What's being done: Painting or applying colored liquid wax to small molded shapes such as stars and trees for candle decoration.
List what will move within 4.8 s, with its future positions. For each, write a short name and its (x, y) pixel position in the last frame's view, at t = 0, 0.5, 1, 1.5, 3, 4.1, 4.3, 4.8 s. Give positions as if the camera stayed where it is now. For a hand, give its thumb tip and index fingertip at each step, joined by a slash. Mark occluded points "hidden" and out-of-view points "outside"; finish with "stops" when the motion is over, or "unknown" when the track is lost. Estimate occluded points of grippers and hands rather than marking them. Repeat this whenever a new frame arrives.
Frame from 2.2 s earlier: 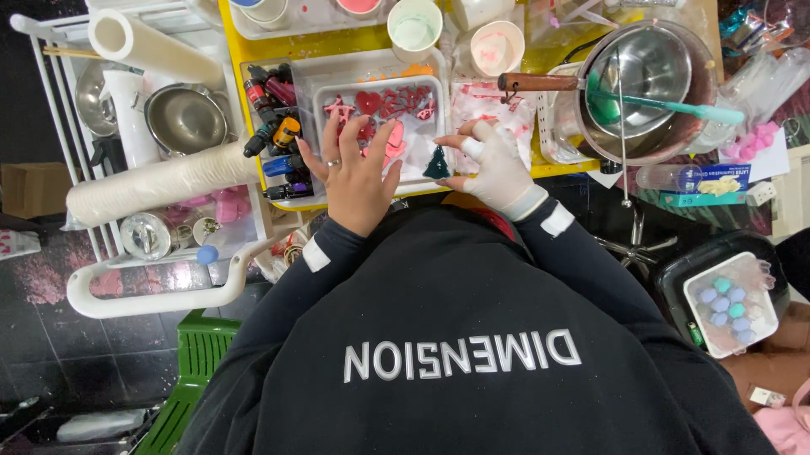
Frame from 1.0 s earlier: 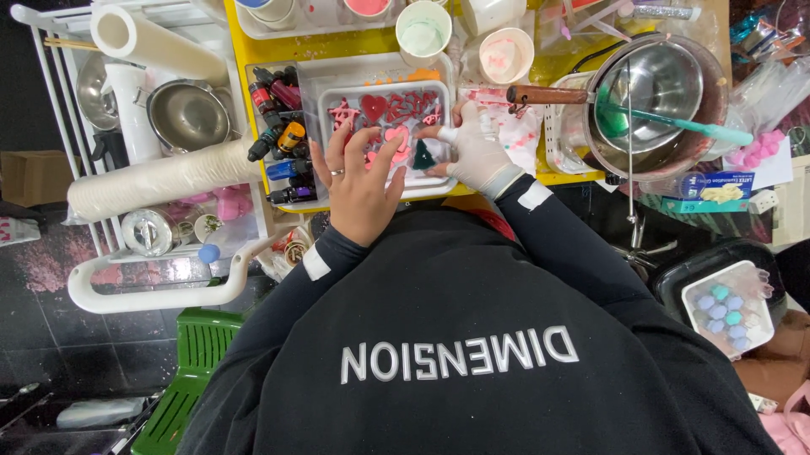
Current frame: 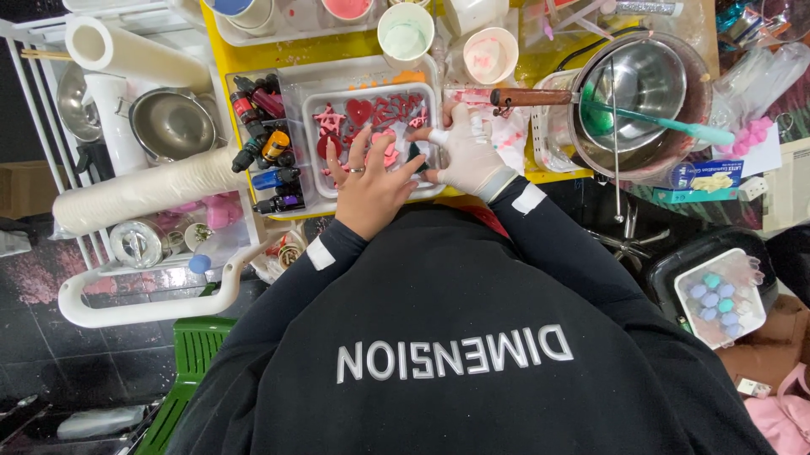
teal plastic pipette: (667, 124) (667, 124) (667, 124) (667, 124) (667, 124) (667, 124) (660, 109) (668, 114)
left hand: (414, 182)/(419, 160) (412, 183)/(409, 151) (401, 182)/(401, 147) (394, 179)/(386, 141) (526, 208)/(545, 197) (532, 165)/(543, 153) (522, 124)/(535, 105) (520, 116)/(526, 63)
right hand: (427, 182)/(412, 139) (425, 185)/(412, 140) (425, 184)/(414, 139) (432, 188)/(420, 144) (586, 163)/(601, 157) (649, 108)/(685, 72) (651, 130)/(682, 92) (678, 124)/(690, 108)

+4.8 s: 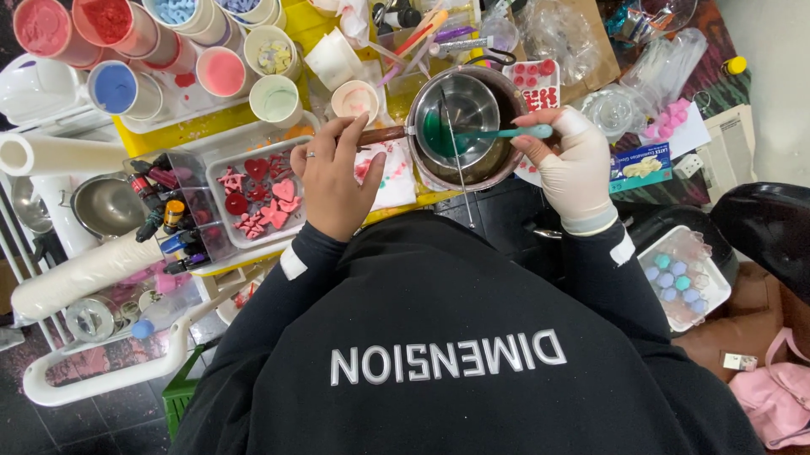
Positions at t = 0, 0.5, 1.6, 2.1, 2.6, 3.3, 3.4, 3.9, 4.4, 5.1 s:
teal plastic pipette: (499, 134) (498, 117) (505, 125) (496, 136) (475, 155) (462, 164) (463, 164) (461, 166) (462, 173) (454, 175)
left hand: (380, 158)/(362, 117) (364, 171)/(333, 131) (361, 172)/(323, 127) (400, 172)/(403, 153) (453, 180)/(468, 188) (462, 185)/(456, 199) (459, 187)/(456, 197) (457, 189)/(465, 200) (457, 184)/(466, 198) (451, 175)/(460, 193)
right hand: (513, 140)/(520, 124) (518, 107)/(527, 101) (527, 118)/(533, 111) (509, 149)/(518, 143) (467, 190)/(485, 185) (452, 203)/(461, 208) (449, 205)/(460, 211) (446, 210)/(455, 216) (447, 219)/(453, 220) (440, 222)/(448, 231)

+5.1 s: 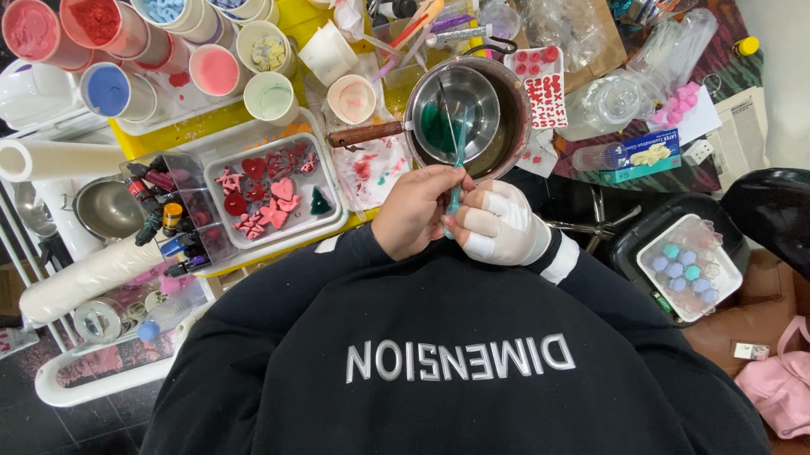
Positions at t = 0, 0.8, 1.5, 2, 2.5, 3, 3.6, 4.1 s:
teal plastic pipette: (458, 171) (465, 169) (455, 165) (472, 163) (471, 167) (479, 172) stops
left hand: (456, 170)/(466, 188) (455, 194)/(460, 213) (444, 196)/(458, 218) (468, 207)/(478, 225) (471, 211)/(481, 228) (480, 221)/(486, 236) (480, 227)/(486, 240) (482, 230)/(485, 244)
right hand: (445, 219)/(453, 229) (460, 216)/(456, 213) (470, 190)/(459, 192) (472, 173)/(463, 183) (473, 163)/(465, 175) (480, 162)/(473, 172) (479, 155)/(469, 164) (482, 148)/(474, 158)

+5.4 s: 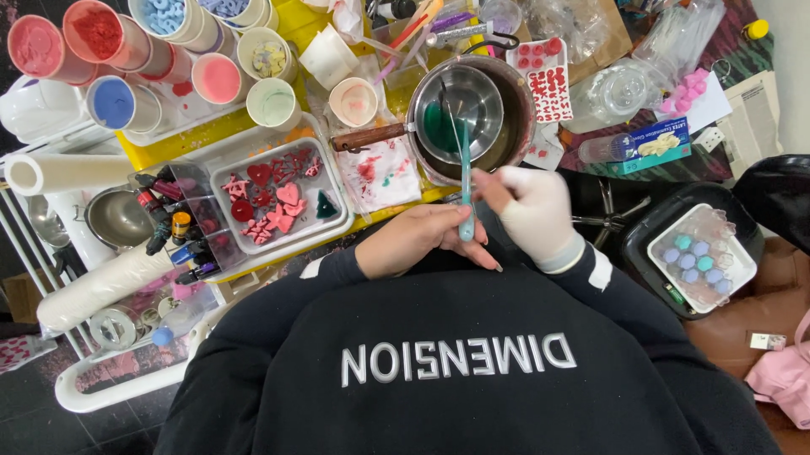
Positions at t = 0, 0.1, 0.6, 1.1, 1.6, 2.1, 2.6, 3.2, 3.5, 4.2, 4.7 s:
teal plastic pipette: (466, 179) (465, 179) (471, 175) (479, 160) (477, 148) (476, 150) (480, 154) (477, 147) (473, 142) (478, 148) (456, 151)
small pink silicone mold: (294, 209) (294, 209) (294, 209) (294, 209) (294, 209) (294, 209) (294, 209) (293, 217) (280, 224) (340, 233) (359, 226)
left hand: (463, 205)/(482, 239) (462, 202)/(484, 236) (464, 196)/(483, 222) (375, 229)/(359, 231) (287, 244)/(270, 222) (290, 231)/(262, 216) (291, 227)/(265, 217) (289, 226)/(274, 224) (282, 232)/(269, 227) (325, 253)/(327, 222) (345, 241)/(365, 203)
right hand: (478, 179)/(480, 192) (489, 203)/(490, 190) (471, 234)/(463, 214) (485, 185)/(503, 161) (486, 150)/(501, 140) (485, 154)/(502, 141) (490, 159)/(506, 149) (489, 152)/(504, 143) (498, 142)/(510, 137) (498, 164)/(494, 147) (491, 158)/(484, 135)

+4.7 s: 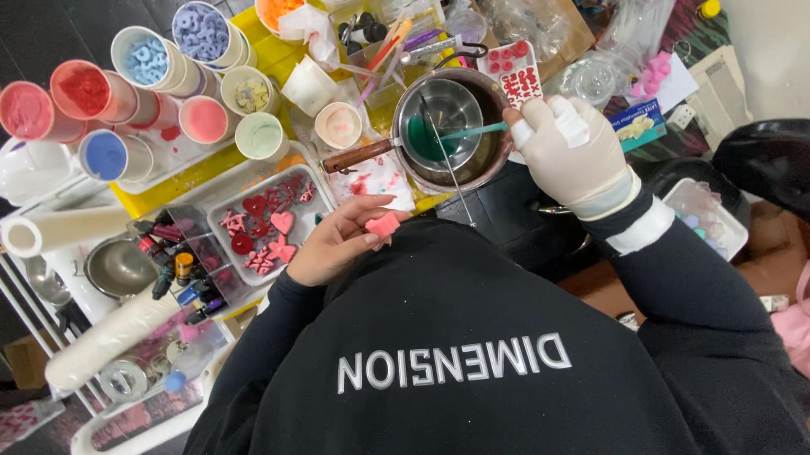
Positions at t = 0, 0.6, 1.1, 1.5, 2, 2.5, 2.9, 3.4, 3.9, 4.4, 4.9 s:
teal plastic pipette: (481, 130) (473, 132) (468, 136) (467, 134) (470, 133) (494, 118) (507, 121) (520, 116) (551, 138) (522, 173) (503, 185)
small pink silicone mold: (382, 225) (382, 228) (382, 232) (384, 234) (386, 231) (389, 225) (390, 221) (388, 216) (401, 203) stops
left hand: (378, 236)/(392, 197) (378, 240)/(391, 201) (382, 248)/(394, 206) (386, 250)/(390, 222) (390, 248)/(386, 218) (391, 238)/(390, 216) (392, 235)/(392, 211) (393, 231)/(393, 205) (411, 213)/(393, 163) (414, 218)/(394, 153) (414, 216)/(391, 154)
right hand: (517, 133)/(509, 111) (507, 140)/(500, 113) (504, 140)/(501, 127) (501, 134)/(496, 121) (507, 126)/(494, 105) (520, 108)/(517, 93) (523, 115)/(533, 107) (549, 108)/(553, 99) (667, 125)/(619, 132) (611, 175)/(579, 151) (579, 200)/(564, 162)

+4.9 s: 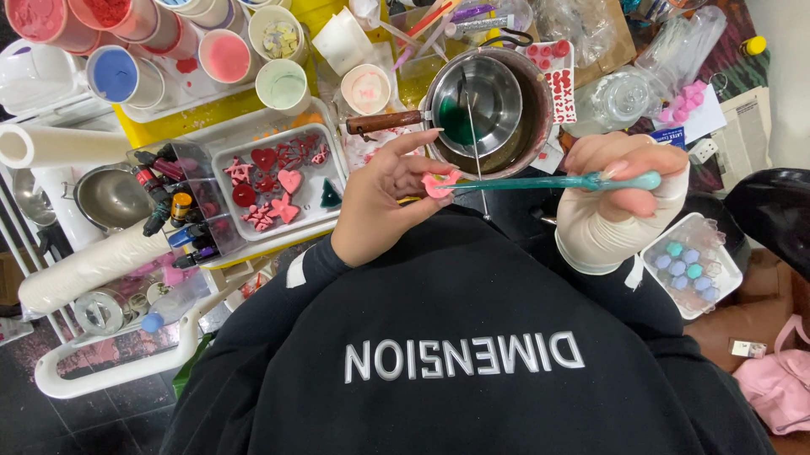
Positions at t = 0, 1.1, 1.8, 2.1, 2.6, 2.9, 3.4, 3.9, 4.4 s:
teal plastic pipette: (552, 183) (555, 184) (551, 186) (560, 184) (553, 187) (557, 185) (556, 196) (549, 195) (536, 186)
right hand: (635, 212)/(622, 171) (637, 216)/(622, 178) (635, 219)/(617, 178) (648, 213)/(628, 180) (635, 219)/(619, 181) (642, 214)/(625, 179) (640, 242)/(625, 197) (627, 239)/(613, 193) (611, 223)/(596, 182)

